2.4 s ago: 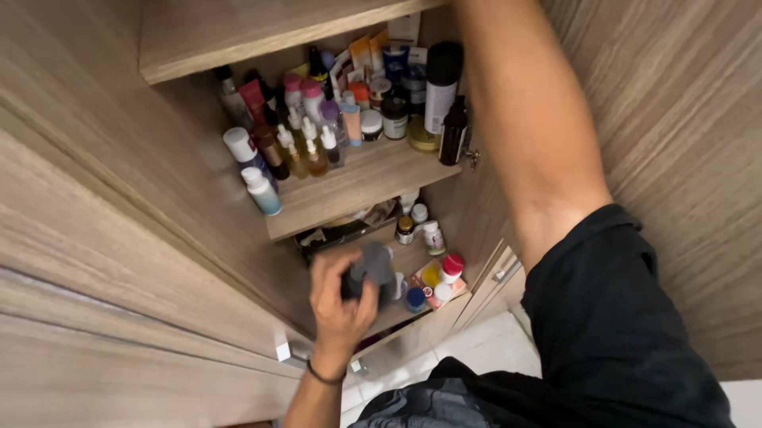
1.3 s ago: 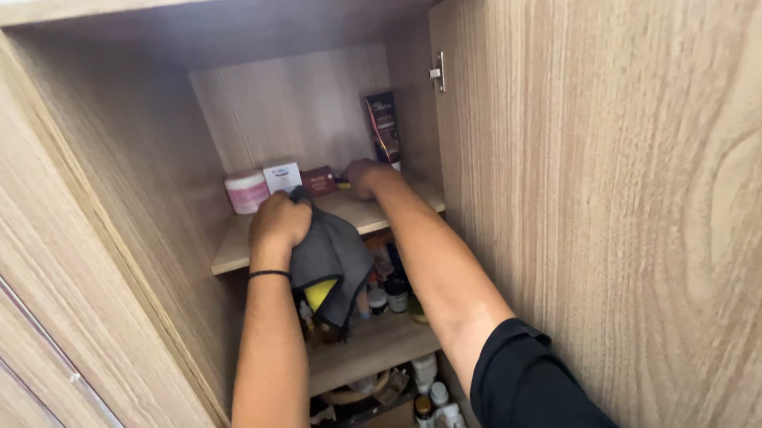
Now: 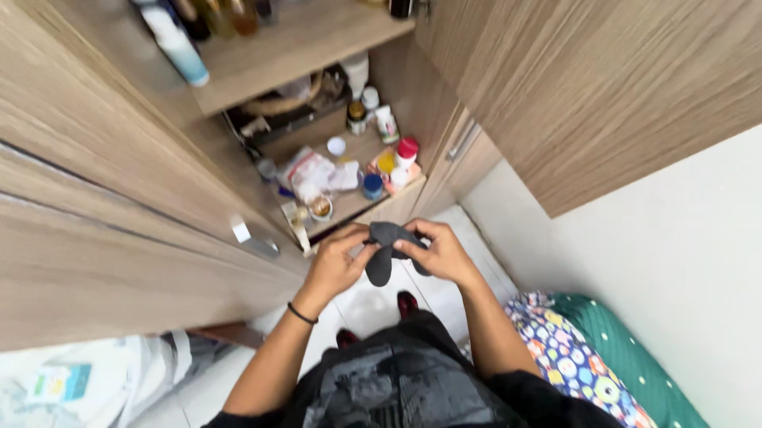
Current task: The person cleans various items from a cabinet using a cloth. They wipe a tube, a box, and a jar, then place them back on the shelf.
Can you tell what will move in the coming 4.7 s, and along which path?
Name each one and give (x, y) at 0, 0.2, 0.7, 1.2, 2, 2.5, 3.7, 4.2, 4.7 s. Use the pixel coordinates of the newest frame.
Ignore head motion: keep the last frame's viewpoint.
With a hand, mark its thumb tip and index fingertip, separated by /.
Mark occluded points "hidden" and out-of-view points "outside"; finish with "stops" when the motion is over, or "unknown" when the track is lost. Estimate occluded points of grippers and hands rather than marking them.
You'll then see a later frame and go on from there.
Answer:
dark grey cloth: (391, 246) (419, 247) (462, 219) (469, 210) (455, 196) (415, 236) (397, 266) (394, 274) (374, 254)
blue-lidded jar with light blue label: (373, 185) (373, 185) (373, 185) (377, 179) (399, 198) (390, 221) (362, 240) (360, 231) (351, 221)
left hand: (377, 248)/(376, 235) (367, 252)/(365, 237) (375, 207)/(360, 186) (382, 191)/(374, 178) (383, 207)/(376, 178) (397, 242)/(373, 185) (379, 269)/(353, 199) (377, 260)/(348, 192) (374, 251)/(337, 184)
right hand: (397, 246)/(402, 239) (425, 227)/(431, 230) (467, 204)/(484, 213) (476, 200)/(486, 202) (458, 198)/(480, 205) (418, 214)/(421, 197) (390, 239)/(367, 235) (391, 265)/(367, 257) (388, 259)/(362, 248)

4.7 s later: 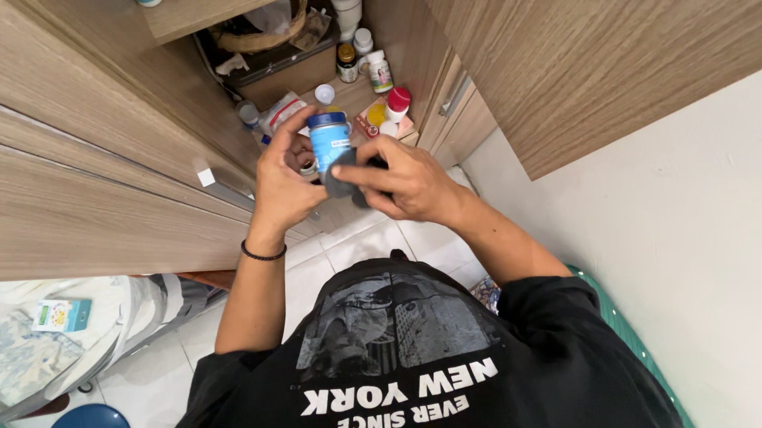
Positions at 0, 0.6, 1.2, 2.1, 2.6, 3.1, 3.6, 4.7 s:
dark grey cloth: (352, 181) (349, 169) (360, 140) (385, 194) (380, 200) (359, 164) (347, 139) (362, 194)
blue-lidded jar with light blue label: (330, 145) (332, 137) (344, 154) (350, 144) (338, 139) (332, 144) (334, 148) (322, 170)
left hand: (355, 182)/(317, 107) (356, 176)/(316, 99) (361, 187)/(326, 110) (359, 182)/(347, 115) (365, 184)/(326, 103) (360, 183)/(318, 97) (355, 181)/(331, 101) (341, 172)/(336, 139)
right hand: (368, 188)/(338, 171) (369, 178)/(343, 161) (366, 151)/(346, 131) (369, 168)/(353, 152) (373, 186)/(360, 171) (368, 168)/(361, 155) (355, 156)/(341, 144) (330, 163)/(327, 134)

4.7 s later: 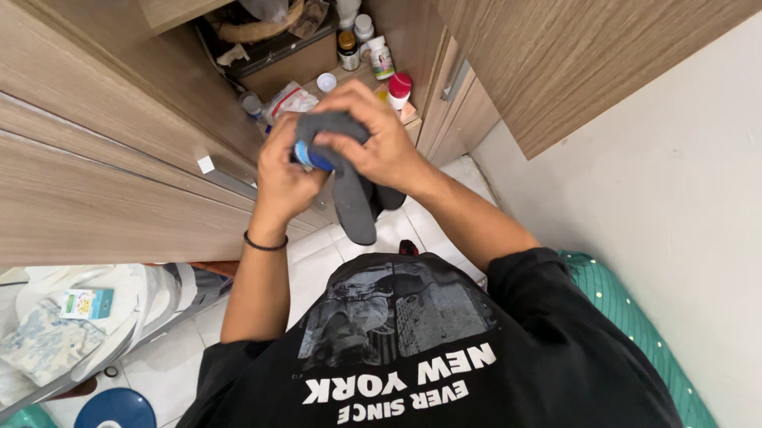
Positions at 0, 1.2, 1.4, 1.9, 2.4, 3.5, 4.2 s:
dark grey cloth: (350, 178) (347, 141) (349, 134) (295, 135) (234, 78) outside outside
blue-lidded jar with light blue label: (311, 155) (311, 126) (318, 112) (370, 68) outside outside hidden
left hand: (331, 157)/(323, 123) (341, 140)/(321, 103) (330, 131)/(295, 85) (280, 122)/(271, 92) (207, 43)/(198, 7) outside outside
right hand: (317, 147)/(314, 118) (343, 144)/(338, 97) (317, 153)/(333, 100) (359, 87)/(376, 44) outside unknown

